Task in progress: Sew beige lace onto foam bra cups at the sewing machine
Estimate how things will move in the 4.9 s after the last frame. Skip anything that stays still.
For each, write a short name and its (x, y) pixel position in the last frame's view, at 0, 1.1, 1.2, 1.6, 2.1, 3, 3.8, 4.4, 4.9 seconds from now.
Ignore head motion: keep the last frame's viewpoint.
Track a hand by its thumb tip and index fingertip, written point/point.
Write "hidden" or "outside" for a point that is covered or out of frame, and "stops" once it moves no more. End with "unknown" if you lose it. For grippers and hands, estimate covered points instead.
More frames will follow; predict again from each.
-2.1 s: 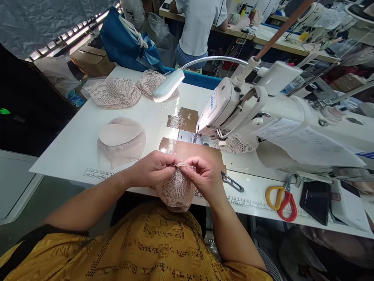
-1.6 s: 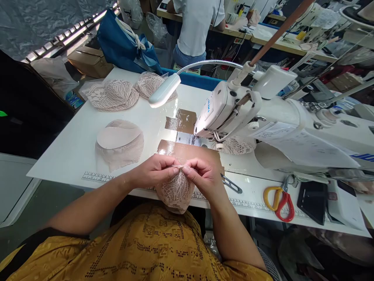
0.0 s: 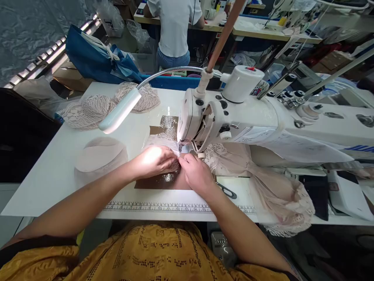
foam bra cup with beige lace and mesh: (161, 154) (160, 148) (160, 147) (156, 180) (158, 184) (158, 186) (165, 186) (159, 178) (159, 175)
left hand: (177, 162)/(177, 165) (172, 149)/(175, 141) (170, 151)/(173, 142) (154, 156)/(162, 147) (164, 166)/(160, 159) (156, 167)/(157, 165) (174, 166)/(179, 165) (160, 165)/(165, 156) (168, 194)/(168, 161)
right hand: (186, 164)/(178, 160) (187, 162)/(179, 155) (185, 161)/(179, 155) (172, 175)/(170, 174) (172, 175)/(169, 173) (173, 175)/(172, 178) (180, 166)/(181, 170) (173, 173)/(174, 175) (173, 174)/(174, 174)

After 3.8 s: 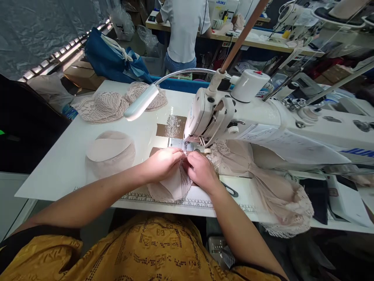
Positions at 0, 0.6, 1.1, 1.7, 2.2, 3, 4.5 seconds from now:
foam bra cup with beige lace and mesh: (169, 180) (164, 172) (164, 169) (165, 173) (164, 173) (165, 172) (159, 161)
left hand: (180, 161)/(184, 161) (165, 160)/(171, 152) (172, 187)/(173, 157) (168, 181)/(176, 161) (166, 183)/(174, 162) (178, 159)/(183, 151) (173, 171)/(181, 171)
right hand: (185, 163)/(185, 166) (178, 169)/(179, 171) (178, 170)/(179, 170) (183, 163)/(182, 161) (192, 160)/(185, 158) (191, 160)/(182, 154) (187, 180)/(180, 176)

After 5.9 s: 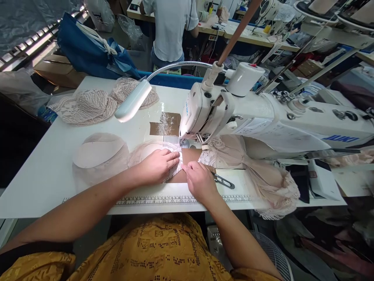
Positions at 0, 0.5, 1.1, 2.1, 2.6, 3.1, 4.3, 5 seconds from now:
foam bra cup with beige lace and mesh: (155, 158) (156, 147) (155, 147) (156, 150) (160, 163) (159, 162) (161, 152) (161, 144)
left hand: (174, 167)/(181, 161) (170, 156)/(180, 150) (171, 158)/(181, 153) (170, 149)/(171, 145) (176, 157)/(180, 152) (176, 157)/(181, 151) (173, 156)/(181, 150) (175, 152)/(181, 147)
right hand: (188, 170)/(181, 167) (187, 161)/(180, 159) (187, 160)/(179, 158) (188, 155)/(180, 149) stops

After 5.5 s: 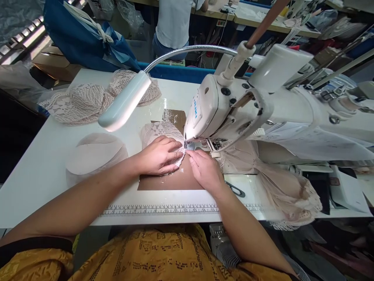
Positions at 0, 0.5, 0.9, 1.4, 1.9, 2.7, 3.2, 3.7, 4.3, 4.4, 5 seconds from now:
left hand: (178, 166)/(183, 155) (178, 164)/(185, 158) (181, 163)/(186, 154) (180, 163)/(184, 154) (180, 161)/(183, 158) (183, 157)/(179, 159) (184, 159)/(183, 159) (183, 161)/(185, 157) (182, 158)/(185, 151) (181, 159)/(184, 152) (180, 161)/(185, 157)

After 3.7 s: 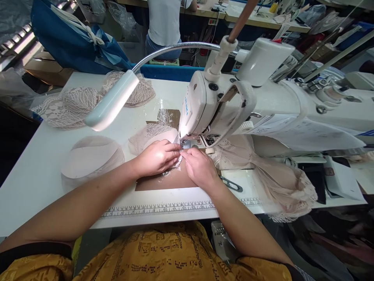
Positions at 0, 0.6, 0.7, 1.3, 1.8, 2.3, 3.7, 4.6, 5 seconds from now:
foam bra cup with beige lace and mesh: (155, 144) (154, 142) (154, 142) (154, 141) (151, 133) (141, 130) (138, 126) stops
foam bra cup with beige lace and mesh: (92, 160) (92, 160) (92, 160) (92, 160) (92, 160) (92, 160) (164, 177) (167, 180) (165, 176)
left hand: (179, 159)/(182, 156) (178, 156)/(181, 149) (177, 157)/(180, 150) (177, 160)/(181, 156) (171, 148)/(176, 141) (159, 139)/(161, 128) (165, 155)/(161, 152) (178, 168)/(181, 161) (177, 165)/(180, 149)
right hand: (188, 159)/(180, 152) (190, 156)/(182, 149) (189, 156)/(183, 148) (188, 159)/(179, 152) (189, 159)/(180, 151) (188, 159)/(180, 153) (180, 170)/(184, 177) (185, 161)/(182, 157) (185, 160)/(180, 153)

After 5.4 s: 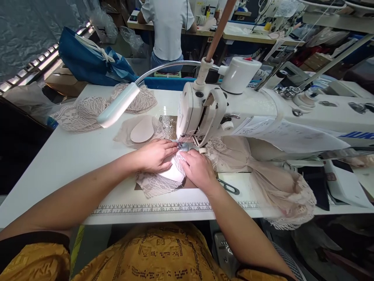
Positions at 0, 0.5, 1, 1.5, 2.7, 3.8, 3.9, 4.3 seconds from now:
foam bra cup with beige lace and mesh: (162, 171) (156, 162) (154, 162) (153, 161) (157, 160) (158, 160) (159, 160) (160, 155)
left hand: (171, 163)/(179, 149) (173, 163)/(176, 159) (175, 162)/(179, 156) (176, 164)/(180, 157) (167, 164)/(178, 160) (170, 163)/(181, 154) stops
right hand: (182, 160)/(179, 153) (187, 160)/(181, 159) (187, 161)/(178, 156) (188, 159)/(181, 153) (187, 160)/(180, 160) (185, 158)/(179, 153) stops

